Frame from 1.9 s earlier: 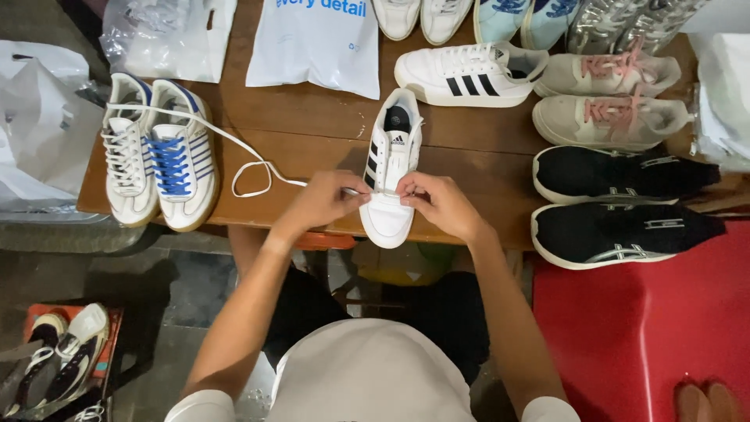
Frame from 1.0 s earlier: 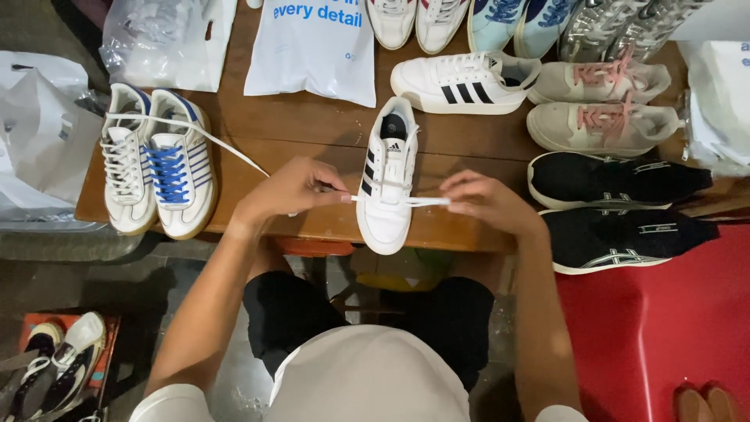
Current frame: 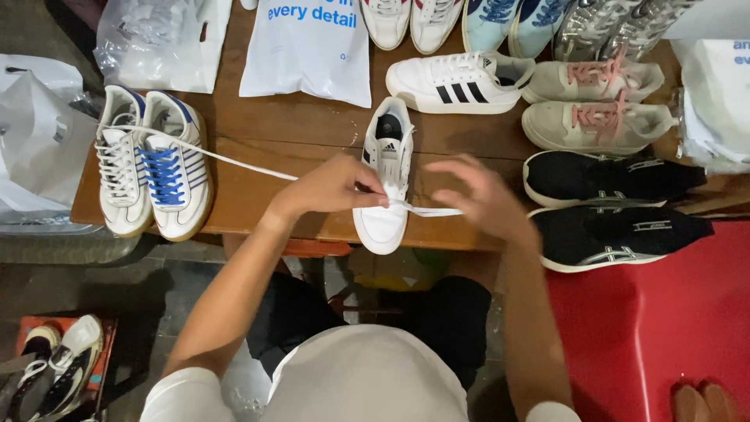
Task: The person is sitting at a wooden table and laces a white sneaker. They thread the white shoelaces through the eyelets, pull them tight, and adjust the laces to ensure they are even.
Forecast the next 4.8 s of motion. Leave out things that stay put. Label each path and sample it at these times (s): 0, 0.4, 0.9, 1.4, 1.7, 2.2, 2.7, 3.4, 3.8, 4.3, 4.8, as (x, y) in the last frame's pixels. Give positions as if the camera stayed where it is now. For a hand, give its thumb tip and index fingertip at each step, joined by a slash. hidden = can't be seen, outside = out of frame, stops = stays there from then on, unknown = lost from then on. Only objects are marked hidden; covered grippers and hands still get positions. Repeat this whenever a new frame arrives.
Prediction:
white shoelace: (390, 202) (395, 202) (417, 209) (406, 200) (412, 203) (407, 205) (403, 194) (404, 192) (406, 189) (400, 214) (410, 215)
left hand: (387, 207)/(390, 205) (395, 205)/(399, 201) (423, 210)/(426, 209) (384, 200)/(386, 199) (386, 204)/(388, 200) (361, 203)/(363, 203) (294, 191)/(299, 190) (283, 208)/(288, 195) (265, 201)/(285, 181) (250, 154)/(247, 145) (359, 196)/(354, 191)
right hand: (436, 200)/(428, 175) (411, 207)/(411, 208) (425, 208)/(423, 204) (485, 202)/(487, 209) (465, 195)/(468, 182) (421, 205)/(428, 214) (470, 192)/(477, 207) (507, 180)/(505, 191) (516, 182)/(513, 191) (450, 217)/(453, 221) (420, 189)/(417, 181)

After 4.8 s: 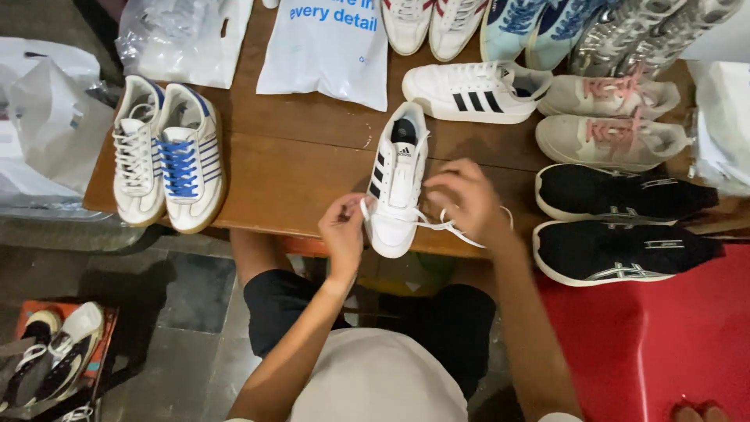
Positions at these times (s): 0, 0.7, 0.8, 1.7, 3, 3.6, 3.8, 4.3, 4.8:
white shoelace: (420, 220) (459, 223) (459, 223) (457, 222) (460, 221) (460, 220) (424, 230) (417, 217) (428, 221)
left hand: (370, 199)/(365, 194) (374, 201)/(373, 200) (373, 201)/(373, 199) (378, 209)/(377, 209) (380, 207)/(380, 204) (380, 208)/(381, 205) (379, 210)/(380, 206) (380, 208)/(379, 204) (376, 135)/(377, 142)
right hand: (431, 195)/(428, 187) (394, 195)/(388, 194) (393, 197)/(387, 194) (392, 200)/(389, 198) (394, 200)/(395, 199) (399, 197)/(397, 194) (417, 164)/(414, 165) (379, 84)/(373, 83) (441, 132)/(433, 145)

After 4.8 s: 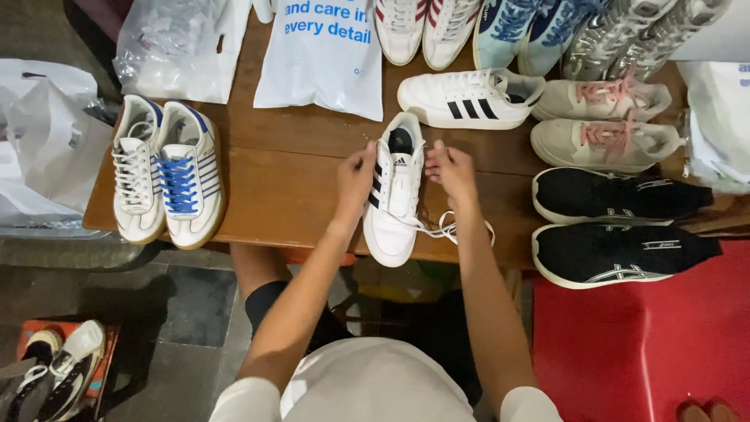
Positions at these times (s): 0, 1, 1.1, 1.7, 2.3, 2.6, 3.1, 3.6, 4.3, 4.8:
white shoelace: (428, 227) (423, 225) (423, 226) (416, 218) (419, 219) (418, 218) (427, 227) (434, 226) (434, 231) (404, 204)
left hand: (373, 144)/(375, 151) (383, 114)/(380, 111) (385, 111)/(383, 108) (419, 99)/(415, 93) (430, 95)/(432, 89) (428, 102)/(435, 96) (436, 102)/(438, 103) (411, 226)/(366, 192) (399, 238)/(407, 229) (381, 174)/(383, 153)
right hand: (439, 139)/(431, 152) (425, 124)/(426, 120) (431, 117)/(432, 115) (430, 107)/(426, 103) (435, 104)/(436, 101) (434, 105)/(438, 101) (426, 119)/(420, 113) (401, 140)/(407, 148) (438, 151)/(442, 154) (437, 152)/(440, 158)

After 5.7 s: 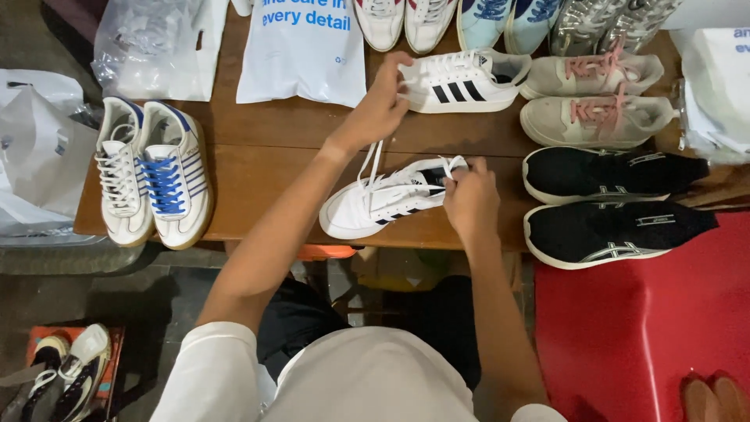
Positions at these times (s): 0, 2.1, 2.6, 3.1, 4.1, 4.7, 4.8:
white sneaker with black stripes: (393, 198) (394, 198) (391, 197) (385, 200) (384, 175) (392, 175) (393, 175)
white shoelace: (373, 176) hidden hidden (356, 116) (331, 176) (342, 192) (339, 193)
left hand: (398, 100)/(411, 70) (375, 227)/(367, 186) (393, 213)/(381, 162) (322, 204)/(326, 213) (341, 241)/(354, 234) (360, 263)/(369, 255) (347, 266)/(359, 255)

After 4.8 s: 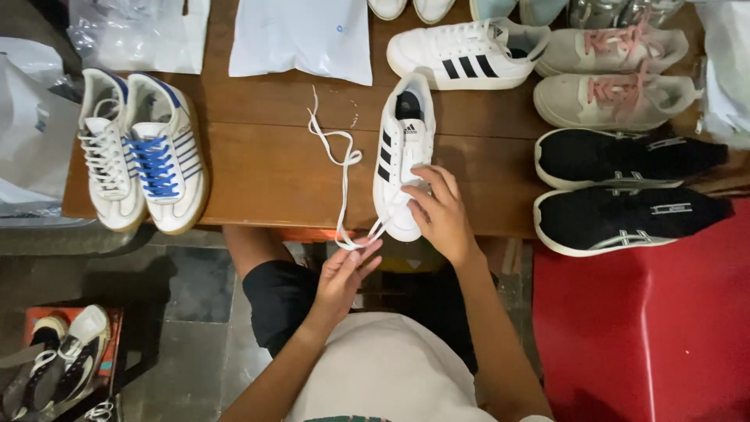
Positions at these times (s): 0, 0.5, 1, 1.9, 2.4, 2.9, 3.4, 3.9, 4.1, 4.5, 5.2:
white shoelace: (346, 176) (345, 171) (363, 180) (371, 175) (400, 179) (401, 180) (430, 196) (432, 186) (432, 190) (430, 185) (382, 183)
left hand: (355, 252)/(367, 241) (398, 217)/(392, 188) (372, 170)/(371, 164) (374, 167)/(375, 180) (395, 171)/(395, 181) (392, 173)/(395, 181) (380, 186)/(380, 189) (362, 176)/(366, 175) (364, 195)/(374, 186) (357, 168)/(352, 165) (385, 176)/(381, 174)
right hand: (412, 198)/(402, 187) (407, 191)/(401, 189) (435, 185)/(426, 173) (412, 170)/(408, 153) (463, 189)/(458, 170) (459, 198)/(462, 208) (559, 229)/(557, 237) (597, 219)/(588, 228) (602, 211)/(588, 219) (586, 214)/(576, 216) (420, 178)/(417, 175)

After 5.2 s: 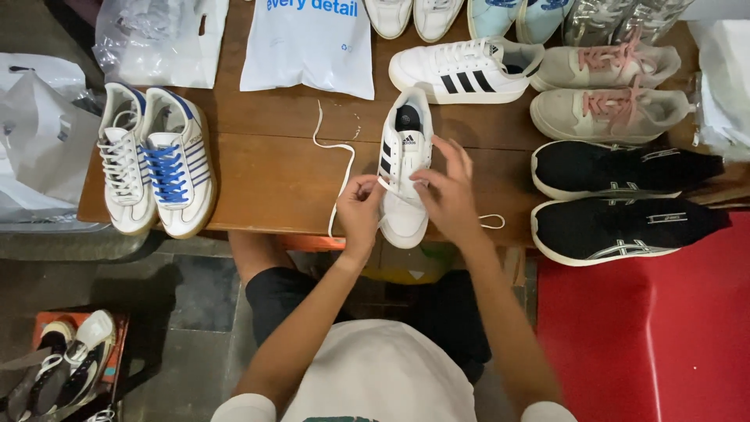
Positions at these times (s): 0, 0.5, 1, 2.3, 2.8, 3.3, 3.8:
white shoelace: (381, 188) (386, 185) (388, 185) (424, 179) (422, 180) (424, 184) (407, 182)
left hand: (384, 181)/(380, 179) (383, 185)/(382, 182) (389, 185)/(385, 187) (391, 186)/(395, 184) (381, 180)/(382, 180) (372, 171)/(381, 170) (398, 171)/(401, 174)
right hand: (417, 182)/(414, 179) (401, 183)/(396, 179) (402, 183)/(396, 179) (716, 159)/(714, 161) (738, 158)/(718, 161) (605, 147)/(609, 133) (423, 182)/(430, 178)

